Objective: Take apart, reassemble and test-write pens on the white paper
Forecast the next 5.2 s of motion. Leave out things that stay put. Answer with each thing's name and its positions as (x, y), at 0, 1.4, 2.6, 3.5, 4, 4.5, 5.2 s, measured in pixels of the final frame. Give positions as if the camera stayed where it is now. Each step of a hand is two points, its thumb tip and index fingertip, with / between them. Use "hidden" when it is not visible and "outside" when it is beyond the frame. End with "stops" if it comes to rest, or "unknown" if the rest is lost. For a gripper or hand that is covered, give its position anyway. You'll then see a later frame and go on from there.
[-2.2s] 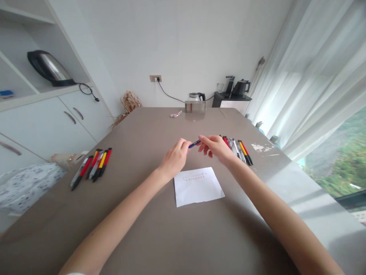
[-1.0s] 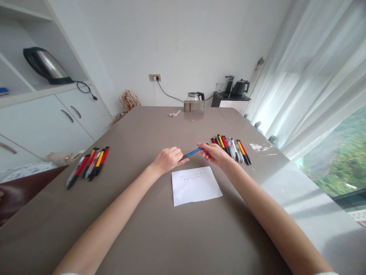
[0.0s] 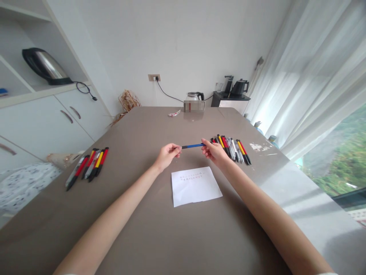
black pen grip and tip section: (184, 147) (181, 147) (177, 144) (174, 148) (176, 150) (174, 147) (172, 147)
left hand: (181, 149)/(181, 150) (175, 146)/(176, 153) (172, 144)/(172, 146) (182, 150)/(176, 148) (184, 151)/(180, 149) (181, 148)/(179, 149) (177, 148)/(174, 148)
right hand: (203, 140)/(203, 148) (203, 142)/(202, 150) (203, 142)/(201, 149) (193, 154)/(197, 152) (191, 157)/(187, 150) (191, 155)/(189, 152) (193, 154)/(192, 153)

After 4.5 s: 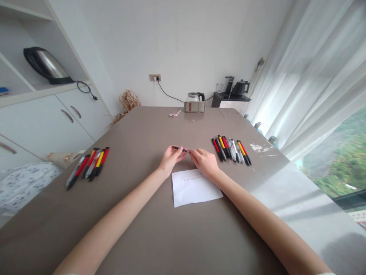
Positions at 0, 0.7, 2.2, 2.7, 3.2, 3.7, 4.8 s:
black pen grip and tip section: (175, 147) (173, 147) (175, 159) stops
small metal pen spring: hidden (185, 149) (185, 150) hidden hidden hidden (181, 157)
left hand: (182, 149)/(180, 149) (177, 149)/(175, 149) (185, 150)/(184, 148) (179, 148)/(177, 147) (184, 155)/(183, 154) (187, 152)/(188, 151) (181, 143)/(180, 144)

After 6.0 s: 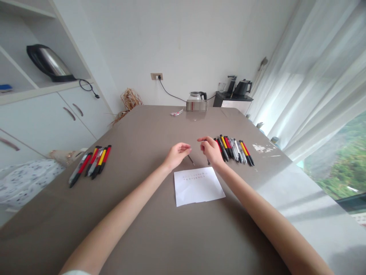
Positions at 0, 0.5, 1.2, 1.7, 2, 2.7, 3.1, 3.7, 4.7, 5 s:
blue pen barrel: hidden (199, 149) (199, 150) (195, 149) (198, 148) (200, 147) (199, 148) (190, 147) (187, 144) (187, 144)
left hand: (192, 150)/(191, 148) (196, 157)/(197, 155) (196, 152)/(196, 158) (193, 151)/(194, 155) (194, 152)/(197, 150) (196, 154)/(194, 164) (196, 155)/(196, 157) (181, 142)/(181, 140) (179, 141)/(177, 140) (180, 143)/(177, 141)
right hand: (204, 144)/(198, 142) (201, 141)/(202, 139) (201, 141)/(202, 142) (200, 141)/(196, 143) (196, 143)/(194, 148) (202, 140)/(199, 146) (204, 138)/(202, 143) (197, 149)/(196, 150) (197, 156)/(194, 154) (197, 156)/(194, 154)

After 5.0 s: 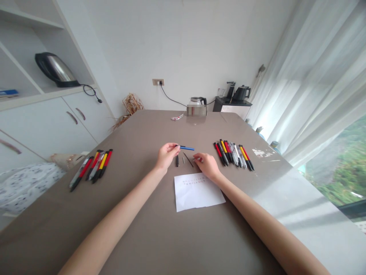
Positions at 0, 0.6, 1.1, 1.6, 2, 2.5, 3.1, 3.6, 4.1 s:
blue pen barrel: (188, 149) (191, 153) (191, 154) (190, 156) (192, 157) (202, 155) (213, 152) (204, 157) (206, 153)
left hand: (181, 148)/(178, 146) (191, 153)/(190, 152) (190, 153)/(188, 153) (190, 155)/(187, 156) (189, 155)/(187, 155) (185, 151)/(183, 152) (188, 153)/(188, 152) (189, 154)/(189, 152) (190, 155)/(187, 156)
right hand: (197, 161)/(194, 158) (195, 157)/(190, 152) (193, 158)/(191, 155) (192, 160)/(191, 157) (191, 160)/(190, 153) unknown

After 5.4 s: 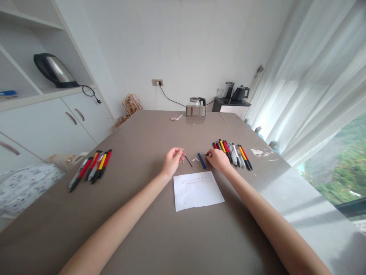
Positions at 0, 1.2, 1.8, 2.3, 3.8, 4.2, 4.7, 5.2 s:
blue pen barrel: (202, 160) (195, 161) (181, 153) (184, 155) (183, 154) (185, 156) (185, 155) (174, 149)
small white pen plunger: (197, 160) hidden (197, 159) (192, 152) hidden (190, 155) hidden hidden
left hand: (182, 151)/(184, 151) (191, 162)/(196, 156) (179, 156)/(183, 152) (180, 158)/(185, 154) (182, 157)/(185, 153) (181, 159)/(186, 155) (182, 160)/(186, 155) (175, 152)/(177, 149)
right hand: (208, 156)/(209, 155) (194, 158)/(198, 166) (199, 160)/(199, 161) (196, 152)/(192, 152) (196, 157)/(195, 157) (193, 155)/(190, 155) (191, 157)/(188, 157) (194, 164)/(194, 164)

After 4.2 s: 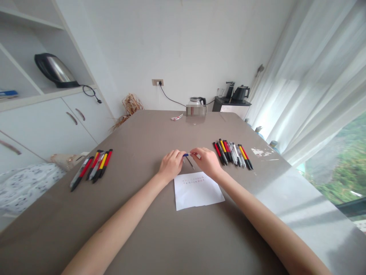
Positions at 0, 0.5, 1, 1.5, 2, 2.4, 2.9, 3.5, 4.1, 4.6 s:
blue pen barrel: (185, 155) (185, 155) (175, 148) (179, 151) (184, 156) (185, 157) (184, 155) (183, 154) (173, 147) (174, 148)
thin ink refill: (190, 162) (190, 162) (187, 159) (192, 157) (201, 139) (197, 144) (194, 151) (194, 153) (176, 141) (180, 144)
left hand: (182, 159)/(186, 154) (183, 159)/(186, 155) (176, 152)/(178, 148) (179, 154)/(181, 150) (186, 159)/(186, 156) (187, 160)/(186, 157) (185, 159)/(186, 156) (184, 158)/(185, 157) (175, 151)/(177, 147) (176, 151)/(175, 148)
right hand: (194, 155)/(191, 154) (192, 156)/(188, 156) (194, 163)/(195, 164) (204, 164)/(203, 164) (199, 153)/(199, 155) (192, 155)/(191, 156) (190, 156)/(187, 156) (190, 154)/(187, 159) (183, 161)/(182, 150) (186, 159)/(186, 156)

